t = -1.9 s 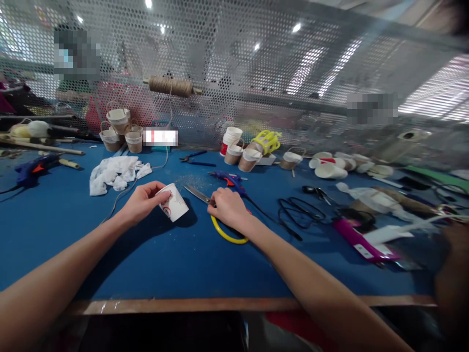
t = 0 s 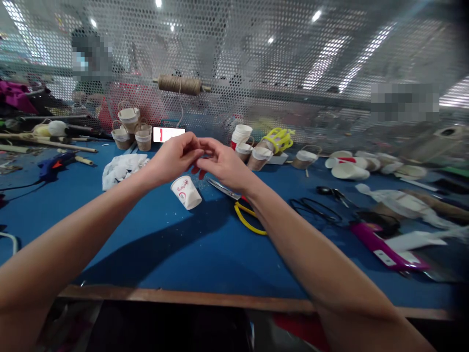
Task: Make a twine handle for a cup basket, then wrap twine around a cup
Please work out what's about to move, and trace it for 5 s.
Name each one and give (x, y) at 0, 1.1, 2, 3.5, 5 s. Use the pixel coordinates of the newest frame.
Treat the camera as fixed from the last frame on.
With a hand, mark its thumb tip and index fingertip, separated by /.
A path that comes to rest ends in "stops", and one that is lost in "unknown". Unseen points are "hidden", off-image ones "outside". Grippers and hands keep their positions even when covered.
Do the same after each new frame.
strand of jute twine: (200, 161) (200, 179) stops
left hand: (201, 154)/(198, 156) (186, 204)/(180, 209) (187, 203)/(182, 209) (187, 203)/(183, 209) (186, 204)/(175, 200)
right hand: (195, 163)/(189, 150) (208, 191)/(211, 196) (209, 191)/(213, 196) (205, 195)/(209, 197) (204, 196)/(210, 199)

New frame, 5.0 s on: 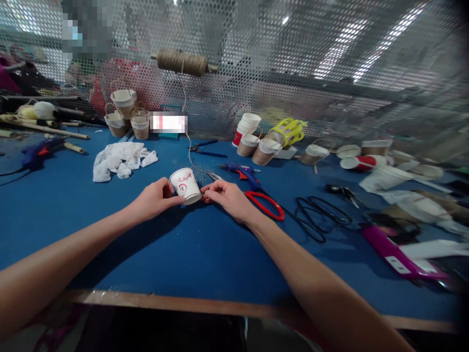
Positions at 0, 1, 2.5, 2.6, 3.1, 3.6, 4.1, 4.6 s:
white paper cup with red print: (186, 187) (188, 196) (190, 202) (185, 197) stops
left hand: (184, 199)/(172, 194) (185, 200)/(180, 196) (188, 198)/(186, 196) (185, 192)/(183, 191) (183, 189)/(180, 188) (184, 193)/(181, 190) stops
right hand: (204, 192)/(210, 195) (215, 178)/(201, 192) (211, 185)/(208, 190) (213, 183)/(210, 190) (200, 201)/(203, 202) (204, 201)/(203, 205) stops

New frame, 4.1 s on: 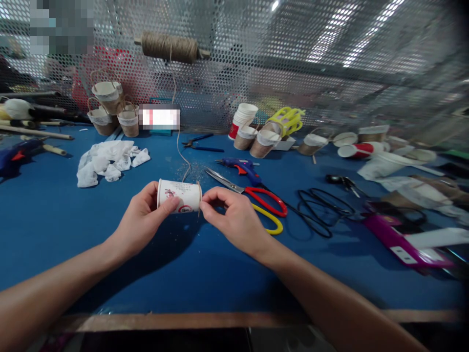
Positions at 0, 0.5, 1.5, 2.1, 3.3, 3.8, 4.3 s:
left hand: (180, 197)/(175, 192) (179, 198)/(176, 193) (175, 190)/(175, 191) (177, 189)/(174, 188) (185, 220)/(163, 186) unknown
right hand: (203, 205)/(201, 208) (205, 206)/(202, 209) (198, 202)/(200, 204) (201, 202)/(202, 205) (215, 184)/(207, 194) (207, 189)/(208, 189) (209, 191)/(213, 193)

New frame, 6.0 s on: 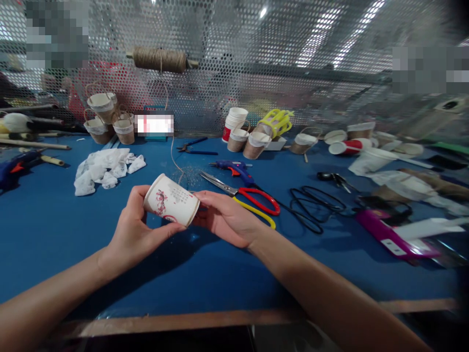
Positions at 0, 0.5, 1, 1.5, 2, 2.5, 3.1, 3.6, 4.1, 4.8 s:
left hand: (179, 223)/(159, 195) (181, 218)/(165, 193) (181, 215)/(167, 191) (181, 215)/(167, 190) (181, 214)/(167, 189) (182, 213)/(168, 190) (172, 198)/(169, 197) (172, 212)/(166, 185) (178, 230)/(187, 225) (174, 212)/(180, 206)
right hand: (195, 196)/(191, 197) (194, 194)/(185, 197) (193, 195)/(186, 197) (192, 195)/(187, 196) (190, 196)/(189, 198) (191, 195)/(189, 197) (189, 201)/(189, 198) (197, 193)/(189, 194) (192, 198)/(188, 200) (200, 181)/(196, 195)

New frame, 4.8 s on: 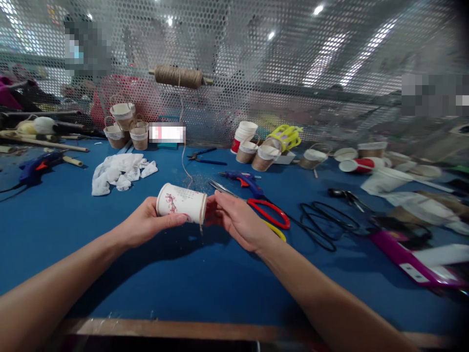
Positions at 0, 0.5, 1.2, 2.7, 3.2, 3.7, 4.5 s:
blue hot glue gun: (245, 182) (245, 182) (245, 182) (260, 157) (245, 192) (250, 207) (249, 208)
strand of jute twine: (189, 177) (184, 173) stops
left hand: (187, 218)/(193, 212) (186, 219)/(191, 224) (188, 217)/(191, 219) (183, 206)/(184, 199) (179, 197)/(181, 192) stops
right hand: (213, 190)/(207, 203) (207, 208)/(202, 188) (215, 206)/(204, 185) (251, 178)/(251, 176) (233, 215)/(229, 215) (230, 221)/(232, 222) (229, 222)/(229, 225)

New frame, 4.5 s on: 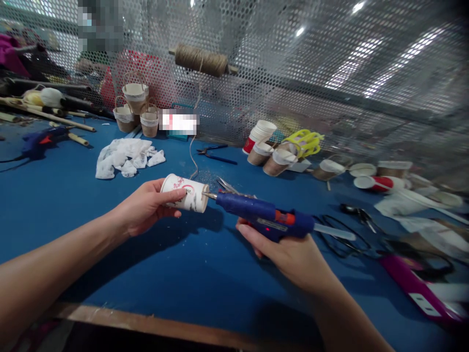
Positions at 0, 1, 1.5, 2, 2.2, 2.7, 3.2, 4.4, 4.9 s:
blue hot glue gun: (266, 215) (256, 221) (274, 221) (267, 223) (266, 223) (266, 223) (267, 222) (266, 223) (262, 225)
right hand: (240, 226)/(239, 228) (235, 229)/(234, 224) (247, 226)/(240, 226) (246, 235)/(240, 229) stops

